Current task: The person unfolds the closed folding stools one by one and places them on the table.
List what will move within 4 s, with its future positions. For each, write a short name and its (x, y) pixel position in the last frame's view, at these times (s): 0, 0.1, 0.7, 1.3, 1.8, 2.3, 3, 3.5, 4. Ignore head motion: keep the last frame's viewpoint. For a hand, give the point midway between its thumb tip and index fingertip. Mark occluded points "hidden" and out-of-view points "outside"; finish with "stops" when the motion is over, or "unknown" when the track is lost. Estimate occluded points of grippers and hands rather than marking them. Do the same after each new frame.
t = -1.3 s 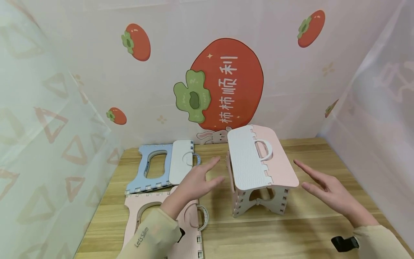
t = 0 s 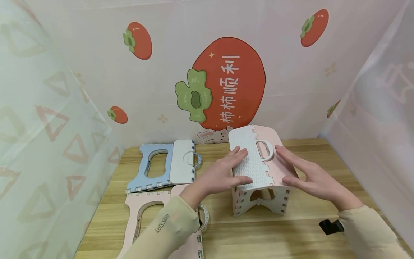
right hand: (278, 166) (277, 167) (274, 168) (273, 169) (273, 170) (270, 167) (267, 173) (260, 184) (260, 185)

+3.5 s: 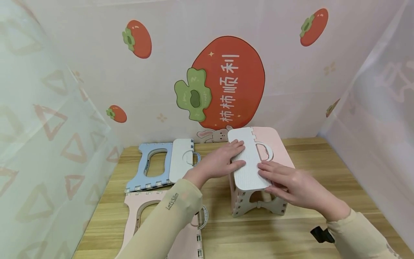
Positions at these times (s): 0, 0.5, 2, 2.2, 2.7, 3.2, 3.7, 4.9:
left hand: (242, 155) (240, 155) (244, 171) (246, 171) (251, 171) (247, 168) (239, 160) (243, 166)
right hand: (259, 183) (259, 184) (275, 182) (275, 182) (273, 183) (271, 182) (271, 181) (272, 176)

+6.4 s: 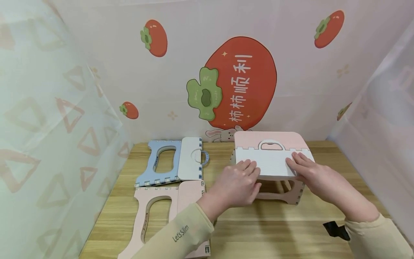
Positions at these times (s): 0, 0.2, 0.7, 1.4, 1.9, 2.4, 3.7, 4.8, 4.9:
pink and white folding stool: (271, 165) (270, 163) (271, 162) (271, 162) (284, 159) (297, 156) (316, 151) stops
left hand: (257, 178) (258, 178) (259, 177) (254, 180) (242, 186) (224, 199) (177, 227) (172, 239) (171, 240)
right hand: (290, 170) (290, 168) (274, 167) (271, 166) (286, 163) (301, 157) (323, 148) stops

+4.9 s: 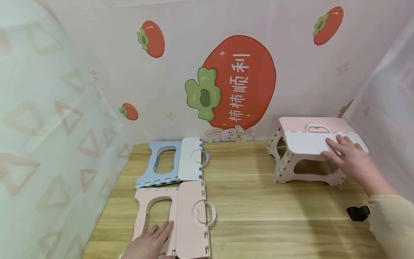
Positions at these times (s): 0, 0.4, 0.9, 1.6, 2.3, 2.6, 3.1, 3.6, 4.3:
left hand: (171, 240) (172, 244) (173, 245) (172, 245) (170, 247) (169, 251) stops

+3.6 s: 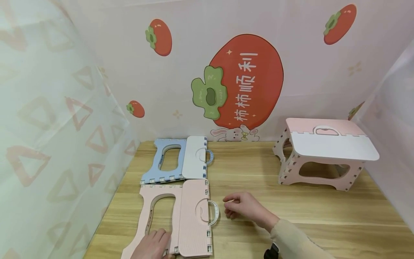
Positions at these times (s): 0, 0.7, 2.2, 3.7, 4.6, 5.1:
all-pink folding stool: (175, 218) (175, 218) (176, 217) (183, 216) (190, 212) (193, 208)
left hand: (168, 246) (170, 247) (170, 247) (176, 247) (185, 244) (190, 243)
right hand: (220, 204) (216, 209) (211, 211) (218, 207) (225, 199) (227, 193)

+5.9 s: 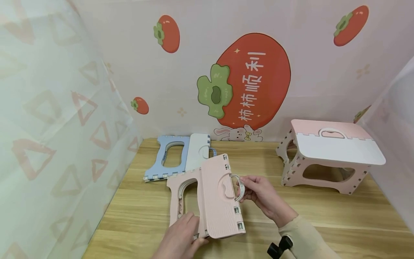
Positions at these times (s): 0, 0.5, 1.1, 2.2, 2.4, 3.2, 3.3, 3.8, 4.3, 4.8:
all-pink folding stool: (203, 201) (206, 200) (210, 197) (218, 195) (220, 195) (228, 196) (228, 196) (236, 194) (243, 193) (250, 191)
left hand: (200, 237) (203, 236) (208, 233) (218, 232) (219, 233) (226, 234) (226, 234) (235, 233) (243, 232) (250, 231)
right hand: (236, 183) (238, 180) (241, 177) (248, 174) (250, 174) (258, 174) (258, 173) (264, 170) (269, 167) (274, 165)

